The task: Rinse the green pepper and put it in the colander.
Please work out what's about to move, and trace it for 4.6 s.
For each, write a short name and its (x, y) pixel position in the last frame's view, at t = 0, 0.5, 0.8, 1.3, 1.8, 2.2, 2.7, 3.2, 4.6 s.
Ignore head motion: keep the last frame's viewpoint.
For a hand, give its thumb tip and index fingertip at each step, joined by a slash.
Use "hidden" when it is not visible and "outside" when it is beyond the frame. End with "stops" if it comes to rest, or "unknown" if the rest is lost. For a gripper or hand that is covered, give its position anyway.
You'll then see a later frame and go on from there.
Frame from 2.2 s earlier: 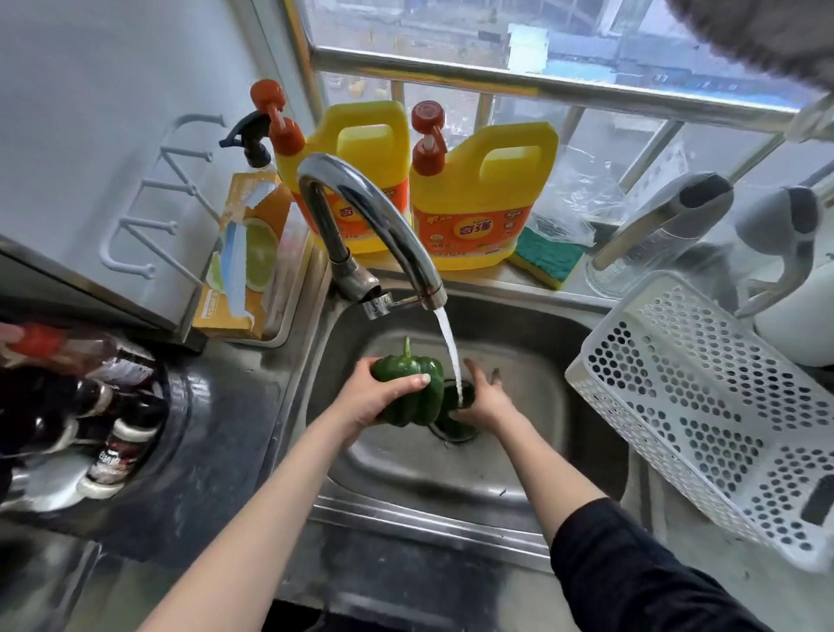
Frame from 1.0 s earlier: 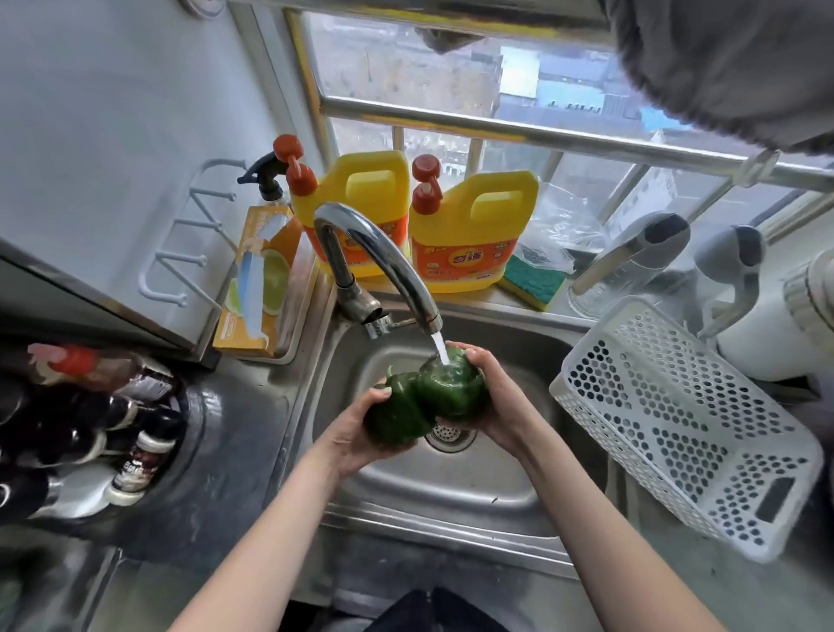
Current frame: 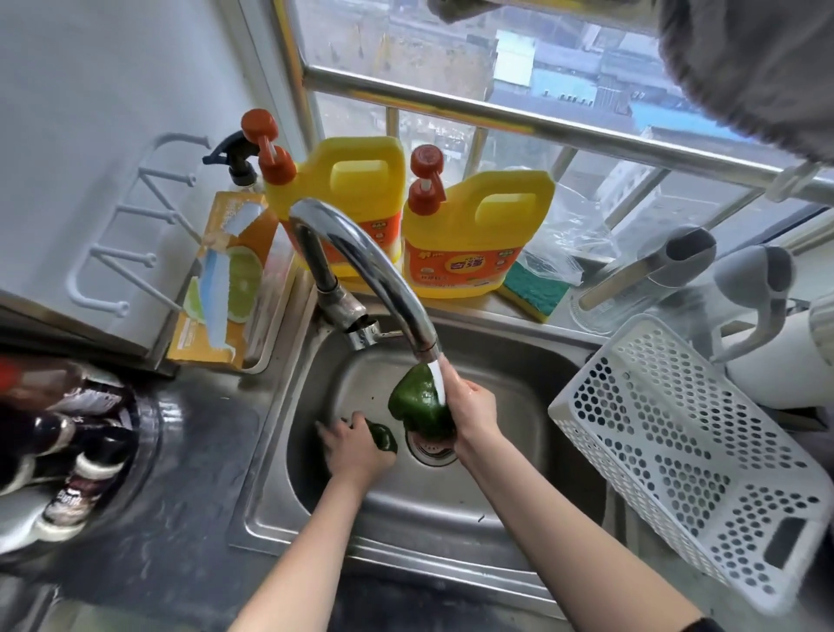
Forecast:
large green bell pepper: (377, 438) (374, 471) (371, 516) stops
smaller green bell pepper: (422, 401) (417, 399) (427, 401) (433, 407) (447, 398) (443, 403) (428, 421) (437, 413) (443, 405)
left hand: (391, 446)/(359, 415) (431, 370)/(426, 376) (415, 355)/(431, 370) (421, 359)/(451, 387) (439, 366)/(433, 351) (447, 388)/(445, 366) (408, 428)/(440, 377) (417, 384)/(450, 392) (459, 382)/(436, 390)
right hand: (433, 356)/(428, 383) (438, 361)/(431, 382) (429, 392)/(432, 372) (436, 413)/(430, 376) (465, 378)/(468, 371) (451, 373)/(441, 360) (428, 427)/(418, 380) (450, 367)/(422, 375) (466, 382)/(452, 378)

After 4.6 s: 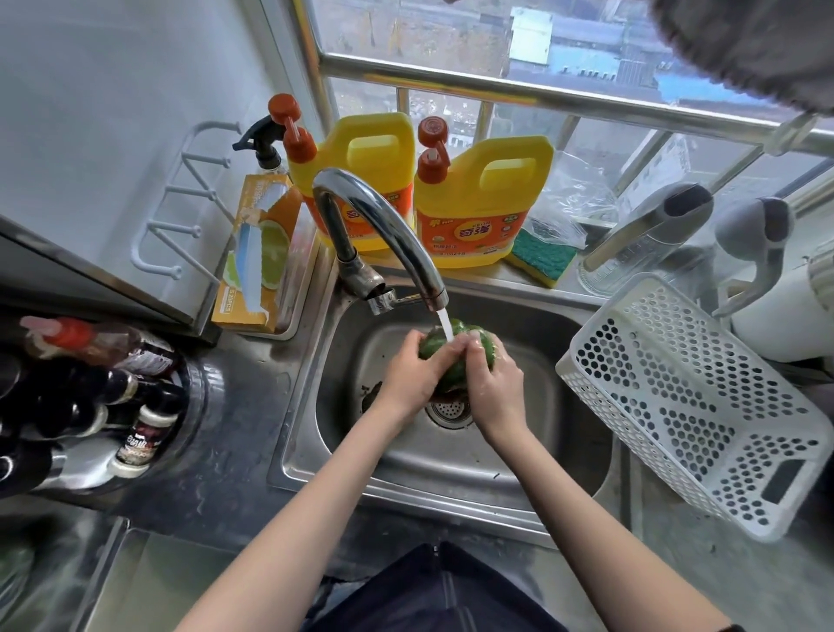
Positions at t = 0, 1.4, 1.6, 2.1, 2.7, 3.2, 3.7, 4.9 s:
large green bell pepper: (373, 397) (396, 399) (401, 394) (469, 347) (465, 364) (391, 397) (407, 420) (433, 394)
smaller green bell pepper: (455, 357) (452, 366) (456, 375) (508, 415) (518, 401) (483, 383) (448, 347) (434, 324)
left hand: (468, 334)/(448, 346) (419, 418)/(379, 378) (419, 409)/(391, 368) (462, 328)/(475, 329) (451, 345)/(463, 347) (368, 374)/(418, 357) (431, 345)/(458, 369) (443, 323)/(463, 348)
right hand: (474, 334)/(463, 335) (438, 342)/(472, 344) (443, 351)/(457, 342) (505, 368)/(507, 391) (515, 370)/(521, 360) (499, 374)/(478, 346) (462, 336)/(442, 317) (466, 300)/(459, 299)

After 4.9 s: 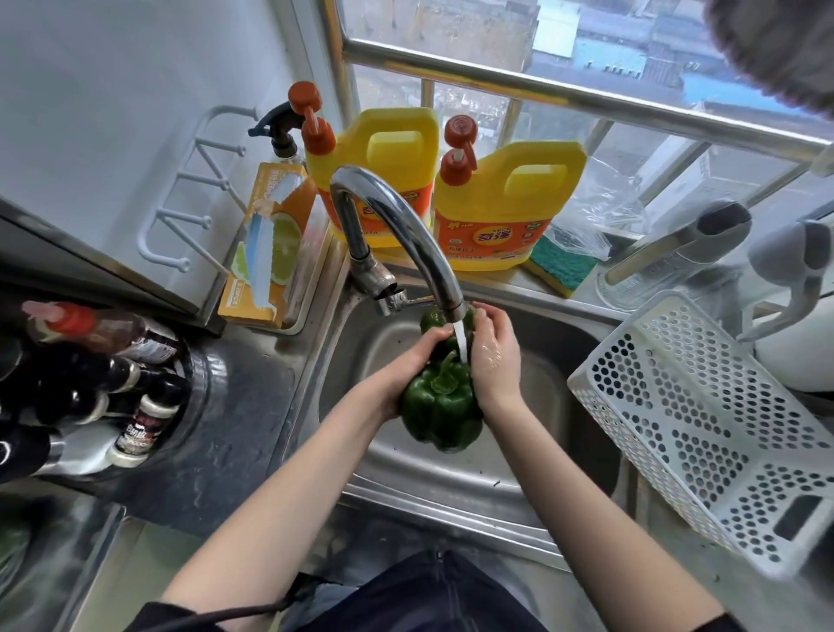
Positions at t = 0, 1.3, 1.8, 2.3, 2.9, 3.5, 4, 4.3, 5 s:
large green bell pepper: (442, 405) (459, 415) (445, 409) (431, 403) (425, 451) (397, 415) (461, 424) (496, 427) (519, 380)
smaller green bell pepper: (446, 331) hidden hidden (439, 353) (496, 369) (514, 425) (553, 437) (581, 439) (647, 369)
left hand: (455, 330)/(474, 357) (462, 332)/(483, 386) unknown
right hand: (482, 309)/(473, 306) (425, 312)/(424, 304) unknown

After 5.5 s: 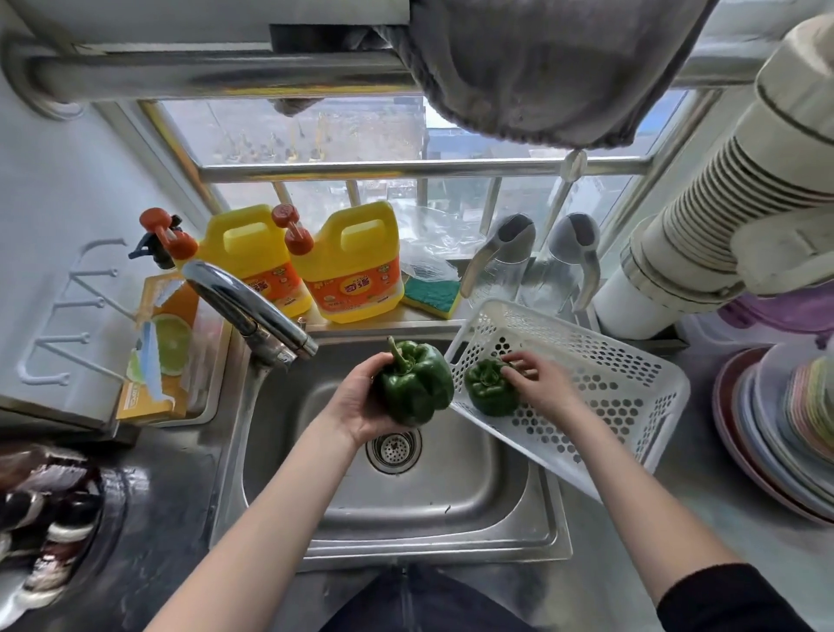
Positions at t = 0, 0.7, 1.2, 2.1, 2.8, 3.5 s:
large green bell pepper: (414, 381) (496, 367) (527, 364) (522, 364) (556, 379) (556, 379)
smaller green bell pepper: (493, 386) (545, 383) (563, 387) (573, 390) (590, 416) (596, 418)
white plastic colander basket: (568, 394) (568, 394) (568, 394) (568, 394) (586, 435) (614, 438)
left hand: (405, 359)/(418, 357) (487, 350)/(494, 349) (509, 354)/(509, 351) (491, 369)/(485, 354) (512, 381)/(497, 337) (508, 404)/(527, 379)
right hand: (498, 369)/(497, 359) (569, 386)/(563, 355) (555, 395)/(578, 358) (565, 408)/(593, 366) (667, 420)/(677, 431) (610, 426)/(606, 410)

